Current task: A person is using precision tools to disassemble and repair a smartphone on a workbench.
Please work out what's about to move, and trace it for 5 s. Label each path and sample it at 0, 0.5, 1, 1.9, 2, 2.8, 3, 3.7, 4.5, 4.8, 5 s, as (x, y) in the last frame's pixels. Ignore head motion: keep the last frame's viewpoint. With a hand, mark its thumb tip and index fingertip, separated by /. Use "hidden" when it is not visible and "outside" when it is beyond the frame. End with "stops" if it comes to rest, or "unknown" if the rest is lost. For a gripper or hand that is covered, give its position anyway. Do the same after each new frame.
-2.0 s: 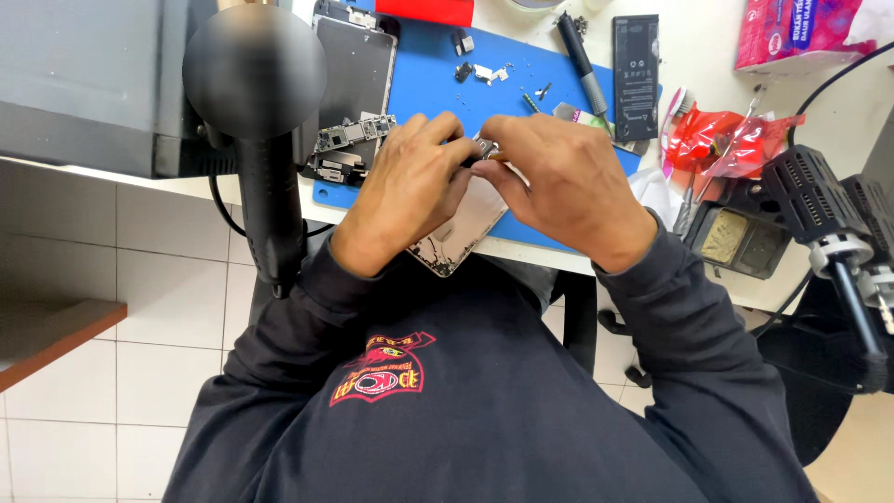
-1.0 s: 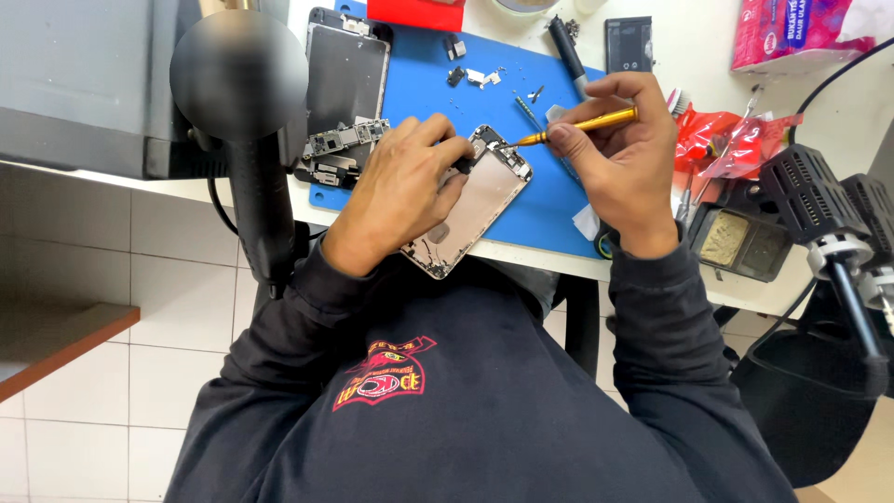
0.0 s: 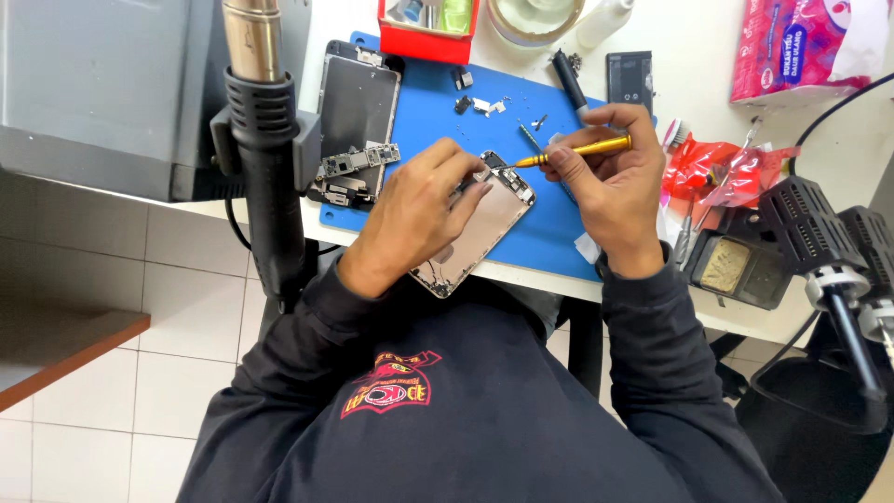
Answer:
gold precision screwdriver: (566, 154) (558, 133) (544, 119) (531, 118) (532, 119) (565, 125) (566, 128) (571, 142) (552, 174) (536, 184) (534, 183)
left hand: (482, 186)/(482, 173) (446, 145)/(447, 148) (437, 141)/(439, 150) (430, 145)/(437, 149) (431, 143)/(438, 145) (481, 144)/(480, 149) (481, 147)/(479, 151) (467, 192)/(458, 167) (468, 198)/(470, 183) stops
right hand: (552, 147)/(587, 120) (543, 130)/(581, 100) (522, 116)/(560, 87) (500, 118)/(533, 88) (502, 117)/(535, 86) (558, 110)/(588, 94) (557, 114)/(587, 97) (561, 129)/(596, 109) (528, 172)/(569, 130) (512, 183)/(541, 145) (511, 184)/(537, 146)

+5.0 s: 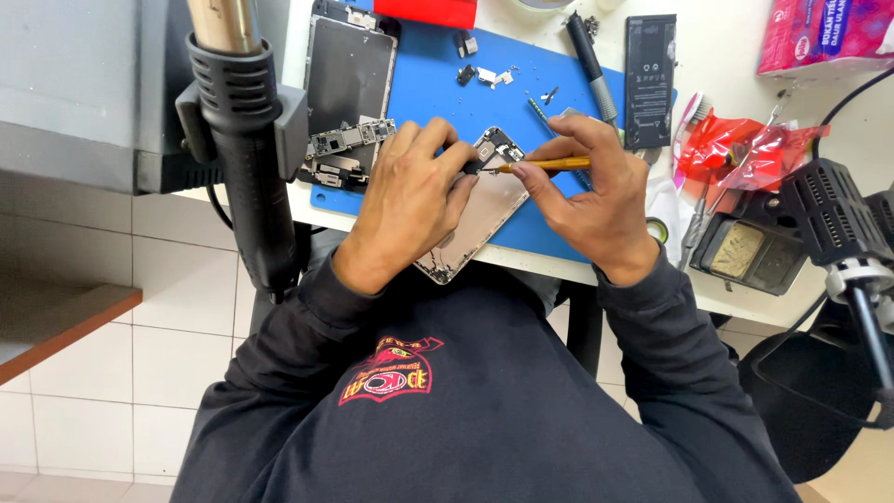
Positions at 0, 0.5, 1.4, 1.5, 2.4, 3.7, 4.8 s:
gold precision screwdriver: (545, 165) (523, 179) (502, 170) (506, 164) (501, 165) (499, 167) (505, 171)
right hand: (519, 165)/(550, 124) (501, 178)/(507, 162) (499, 167)/(499, 164) (498, 164)/(506, 155) (488, 171)/(496, 155) (488, 174)/(490, 153) (499, 171)/(505, 172)

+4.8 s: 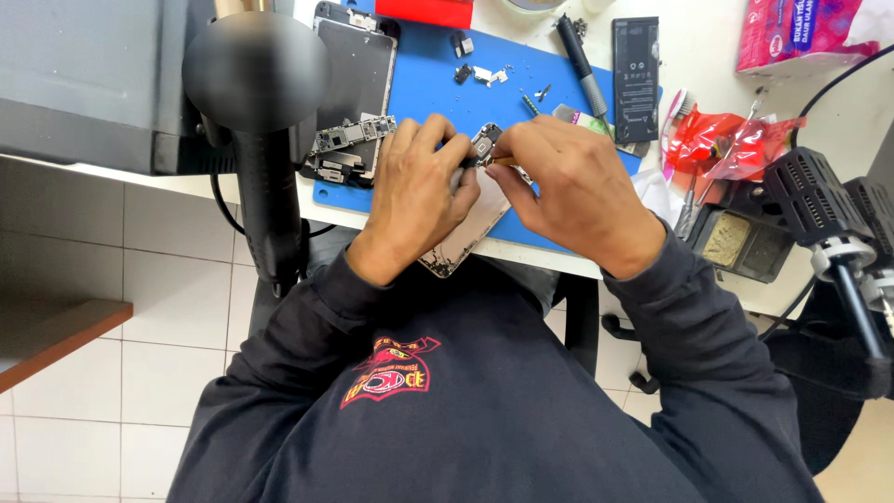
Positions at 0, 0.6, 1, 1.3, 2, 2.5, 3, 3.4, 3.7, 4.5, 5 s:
gold precision screwdriver: (504, 161) (520, 152) (525, 146) (529, 144) (540, 138) (544, 151) (542, 150) (540, 152) (536, 148) (543, 152) (555, 145)
left hand: (468, 175)/(467, 162) (465, 166)/(469, 156) (471, 165)/(465, 156) (470, 167)/(468, 155) (470, 168)/(472, 152) (468, 166)/(472, 149) (468, 166)/(472, 151) (469, 165)/(470, 151) (469, 164)/(474, 152) (469, 165)/(474, 151) (468, 165)/(472, 144)
right hand: (498, 161)/(504, 161) (502, 154)/(514, 139) (498, 155)/(519, 135) (500, 152)/(522, 133) (509, 148)/(536, 120) (519, 155)/(545, 138) (518, 153)/(546, 139) (519, 152)/(544, 140) (519, 147)/(540, 145) (523, 149)/(551, 144) (531, 145)/(570, 134)

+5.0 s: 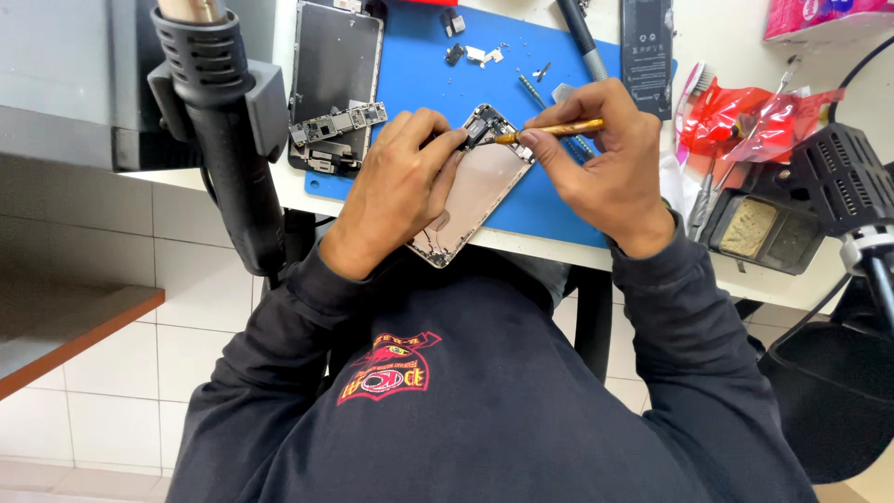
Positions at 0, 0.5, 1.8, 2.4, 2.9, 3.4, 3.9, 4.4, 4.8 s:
gold precision screwdriver: (548, 131) (544, 126) (545, 133) (542, 133) (537, 140) (533, 140) (533, 142) (508, 158) (513, 154)
left hand: (460, 154)/(463, 132) (451, 153)/(464, 135) (465, 156)/(459, 146) (459, 152)/(467, 143) (461, 151)/(464, 158) stops
right hand: (522, 132)/(563, 119) (515, 127)/(554, 114) (518, 133)/(552, 117) (516, 135)/(551, 118) (513, 135)/(548, 130) (512, 137)/(543, 132) (511, 137)/(543, 131) (503, 159)/(507, 154) (499, 156)/(494, 130)

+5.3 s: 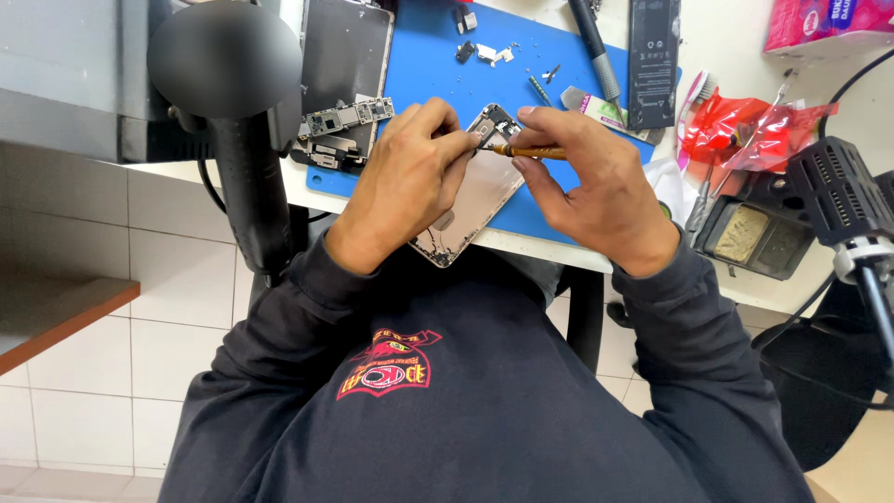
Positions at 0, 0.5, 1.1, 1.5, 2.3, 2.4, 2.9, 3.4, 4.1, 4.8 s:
gold precision screwdriver: (529, 151) (524, 158) (525, 162) (530, 160) (532, 157) (532, 155) (542, 153) (606, 141) (568, 156) hidden
right hand: (521, 155)/(518, 118) (512, 157)/(502, 135) (514, 160)/(503, 142) (515, 160)/(514, 136) (522, 157)/(521, 124) (522, 156)/(522, 120) (534, 156)/(546, 110) (602, 134)/(638, 103) (569, 156)/(583, 173) (510, 124)/(521, 101)

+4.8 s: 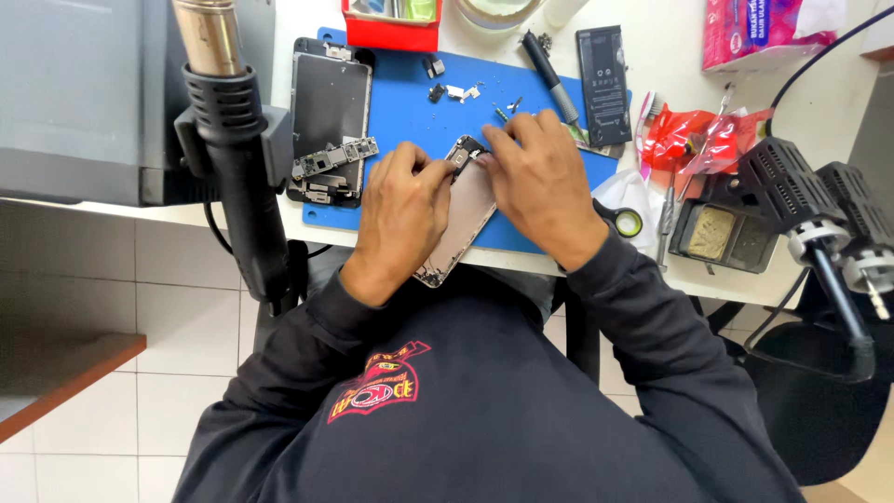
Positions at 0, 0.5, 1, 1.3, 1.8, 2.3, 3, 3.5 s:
left hand: (445, 175)/(450, 173) (449, 176)/(450, 174) (448, 176)/(444, 149) (450, 180)/(444, 157) (449, 183)/(445, 162) (447, 185)/(444, 160) (450, 185)/(442, 166) (451, 186)/(438, 173)
right hand: (482, 153)/(489, 133) (478, 149)/(481, 146) (476, 153)/(476, 148) (475, 155)/(475, 149) (473, 157)/(474, 147) (470, 161)/(472, 152) (470, 168)/(479, 155) (467, 166)/(462, 155)

